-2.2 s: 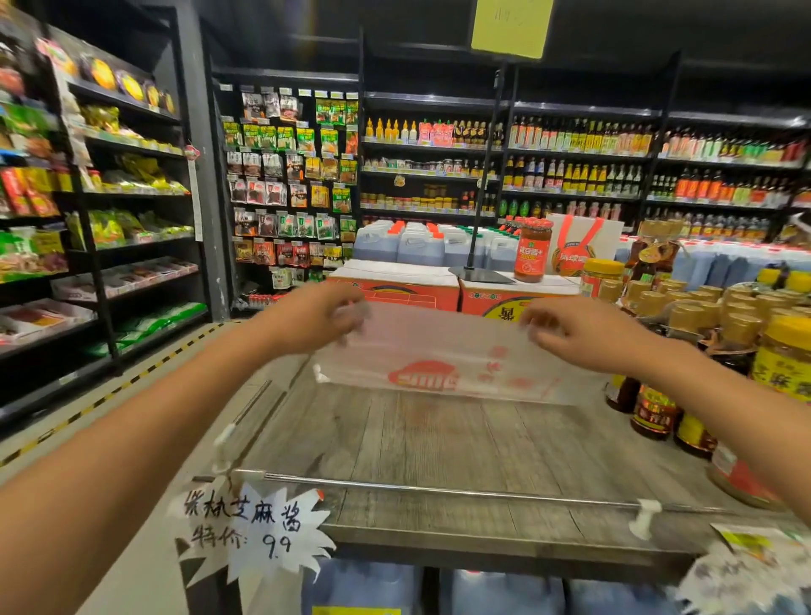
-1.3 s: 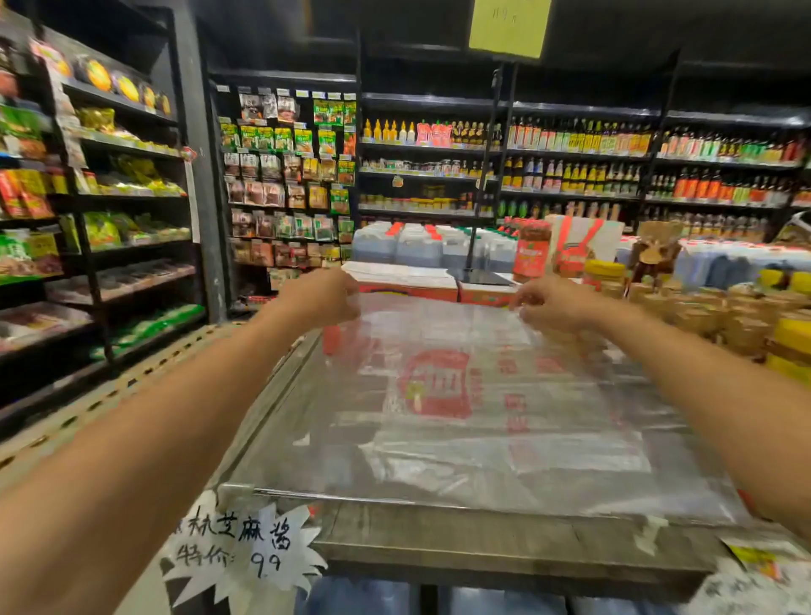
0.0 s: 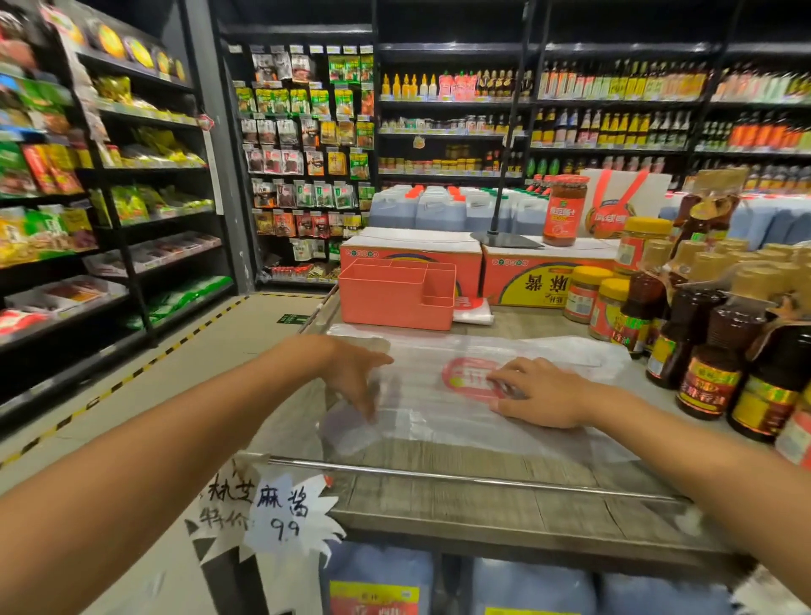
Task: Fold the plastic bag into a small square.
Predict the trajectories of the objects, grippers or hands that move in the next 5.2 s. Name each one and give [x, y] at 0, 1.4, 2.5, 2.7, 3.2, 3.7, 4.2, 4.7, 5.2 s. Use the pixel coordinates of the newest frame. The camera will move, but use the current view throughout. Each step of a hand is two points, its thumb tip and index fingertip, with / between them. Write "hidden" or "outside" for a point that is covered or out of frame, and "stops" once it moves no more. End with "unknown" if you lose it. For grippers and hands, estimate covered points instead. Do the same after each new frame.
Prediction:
translucent plastic bag with red print: [471, 391] [480, 380] [464, 374] [458, 372] [465, 374] [475, 376] [491, 378] [485, 375] [479, 374]
left hand: [371, 422]/[388, 355] [419, 408]/[431, 391] [363, 362]/[368, 349] [347, 357]/[360, 346] [414, 368]/[423, 342] [464, 422]/[467, 387] [460, 418]/[468, 389] [462, 415]/[468, 389] [457, 410]/[459, 378]
right hand: [491, 404]/[487, 373] [526, 427]/[516, 403] [547, 384]/[528, 367] [544, 389]/[527, 371] [517, 380]/[505, 359] [507, 423]/[497, 385] [583, 426]/[580, 387] [577, 421]/[576, 384] [528, 408]/[524, 397]

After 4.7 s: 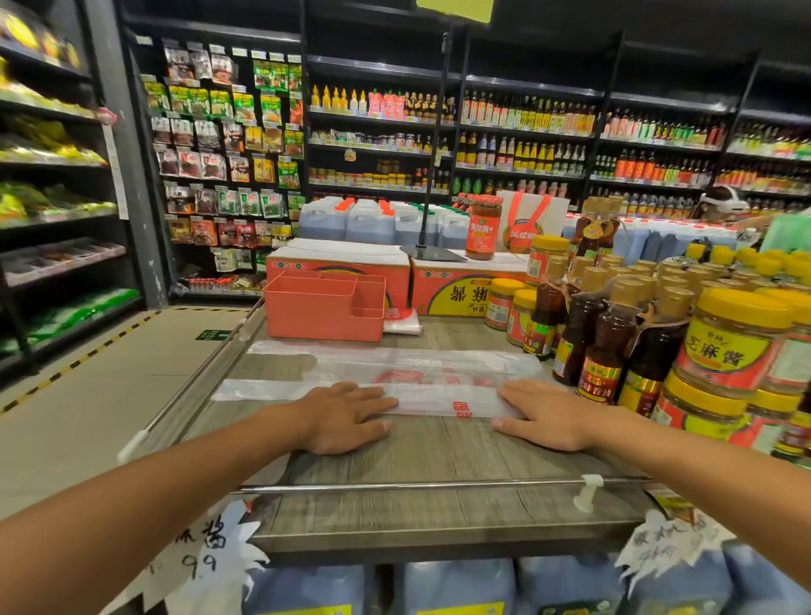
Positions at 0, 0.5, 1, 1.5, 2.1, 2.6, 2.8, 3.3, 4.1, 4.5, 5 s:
translucent plastic bag with red print: [412, 383] [406, 382] [414, 388] [426, 390] [419, 391] [416, 391] [420, 391] [422, 391] [416, 395] stops
left hand: [390, 424]/[396, 398] [385, 419]/[388, 388] [372, 407]/[391, 388] [360, 370]/[375, 349] [406, 404]/[413, 385] [405, 409]/[407, 383] [404, 411]/[406, 384] [405, 414]/[407, 385] [403, 411]/[382, 378] [398, 423]/[382, 380] [396, 418]/[390, 387]
right hand: [495, 421]/[495, 386] [452, 412]/[449, 402] [467, 419]/[447, 404] [463, 375]/[454, 375] [460, 385]/[457, 376] [424, 420]/[426, 384] [456, 422]/[455, 386] [491, 422]/[489, 393] [455, 419]/[450, 389] [445, 413]/[441, 382] [441, 416]/[445, 400]

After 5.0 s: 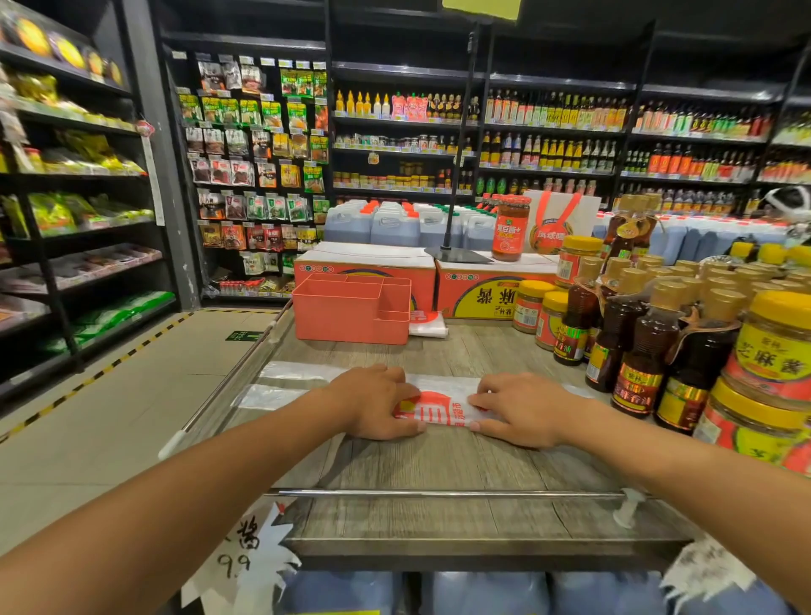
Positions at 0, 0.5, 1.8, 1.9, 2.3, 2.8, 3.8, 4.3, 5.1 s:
translucent plastic bag with red print: [440, 401] [443, 388] [443, 384] [442, 381] [444, 385] [434, 381] [441, 341] [466, 248] [480, 327]
left hand: [424, 423]/[417, 391] [402, 391]/[406, 380] [437, 403]/[436, 377] [435, 403]/[435, 377] [428, 396]/[435, 375] [366, 374]/[361, 358] [398, 343]/[391, 357] [430, 291]/[427, 308] [466, 331]/[484, 323]
right hand: [470, 421]/[474, 405] [483, 390]/[484, 390] [472, 380]/[466, 365] [467, 374]/[454, 359] [463, 413]/[466, 379] [466, 413]/[470, 382] [425, 359]/[436, 397] [484, 204]/[484, 201] [472, 213]/[471, 216]

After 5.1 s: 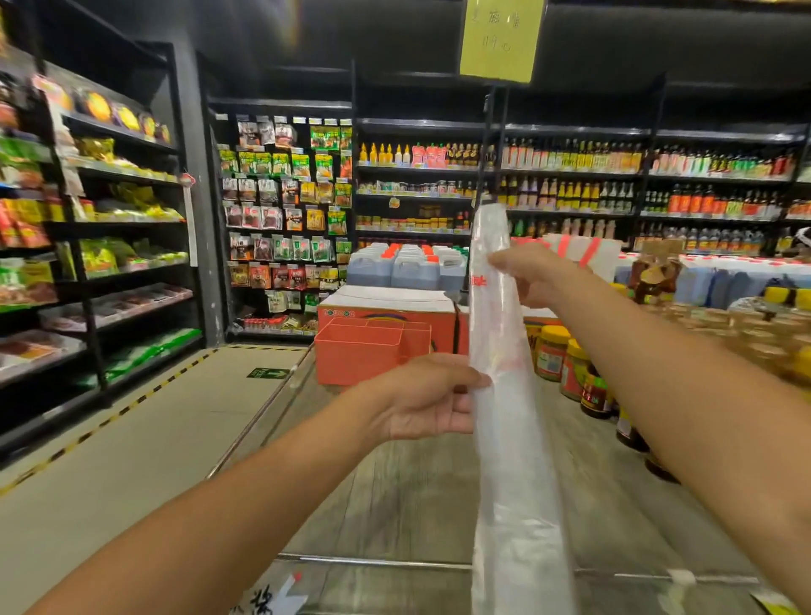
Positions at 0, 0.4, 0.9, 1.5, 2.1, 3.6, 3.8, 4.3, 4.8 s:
translucent plastic bag with red print: [503, 380] [491, 452] [494, 486] [500, 500] [513, 527] [496, 441] stops
left hand: [489, 387]/[507, 377] [479, 486]/[500, 474] [472, 480]/[494, 472] [481, 471]/[498, 469] [498, 483]/[509, 477] [497, 486]/[479, 487] [499, 486]/[491, 485] [485, 476]/[458, 487] [483, 474]/[458, 488]
right hand: [492, 265]/[491, 267] [471, 369]/[475, 365] [494, 386]/[490, 361] [506, 475]/[482, 471] [525, 543]/[498, 521] [494, 427]/[487, 428] [489, 417]/[482, 428] [479, 411]/[501, 428] [485, 406]/[507, 432]

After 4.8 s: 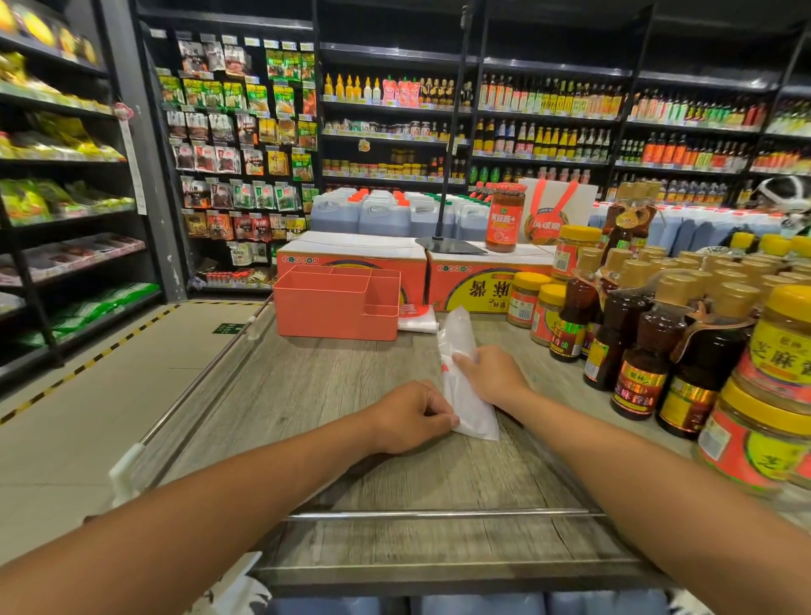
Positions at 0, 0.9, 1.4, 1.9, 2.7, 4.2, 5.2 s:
translucent plastic bag with red print: [463, 383] [461, 382] [459, 379] [458, 380] [463, 364] [455, 367] [442, 372]
left hand: [451, 420]/[426, 434] [469, 455]/[473, 413] [469, 452]/[474, 412] [464, 440]/[466, 400] [468, 402]/[460, 394] [431, 382]/[438, 392] [435, 377]/[437, 356]
right hand: [455, 353]/[477, 378] [458, 355]/[477, 361] [471, 381]/[462, 365] [466, 390]/[458, 369] [487, 389]/[464, 385] [465, 374]/[470, 382] [450, 413]/[444, 389]

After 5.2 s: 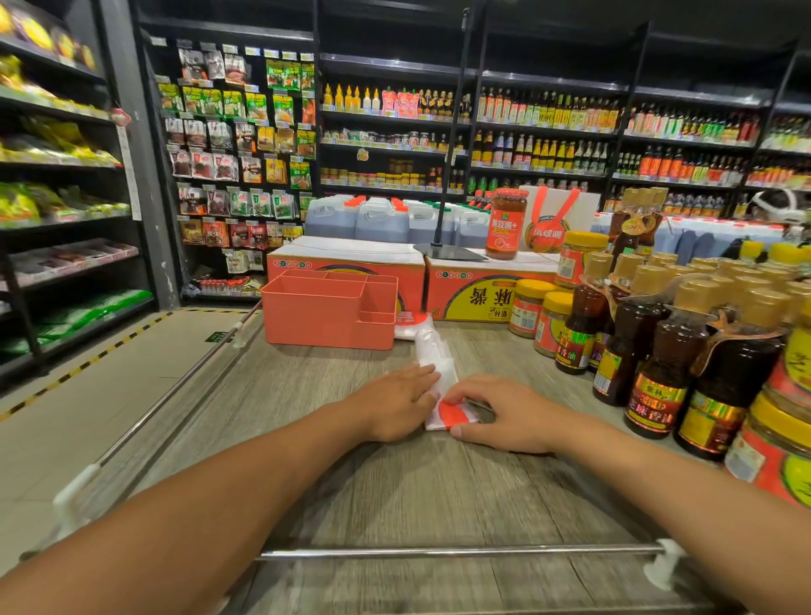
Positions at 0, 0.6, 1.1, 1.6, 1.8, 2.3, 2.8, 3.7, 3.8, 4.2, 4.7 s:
translucent plastic bag with red print: [442, 384] [436, 380] [447, 383] [443, 390] [442, 391] [441, 385] [446, 389] [445, 406] [446, 409] [453, 408] [462, 374]
left hand: [435, 390]/[437, 367] [411, 392]/[435, 375] [438, 396]/[431, 398] [436, 391]/[422, 354] [434, 391]/[431, 369] [431, 412]/[433, 385] [437, 383]/[434, 395] [437, 399]/[437, 374] [437, 398]/[437, 374] [437, 399]/[439, 373] [422, 392]/[421, 375]
right hand: [451, 430]/[444, 403] [449, 404]/[444, 407] [462, 390]/[452, 374] [454, 399]/[450, 370] [442, 410]/[445, 381] [445, 397]/[444, 390] [456, 388]/[452, 373] [441, 413]/[446, 377] [439, 418]/[445, 377] [444, 417]/[441, 395] [474, 381]/[464, 375]

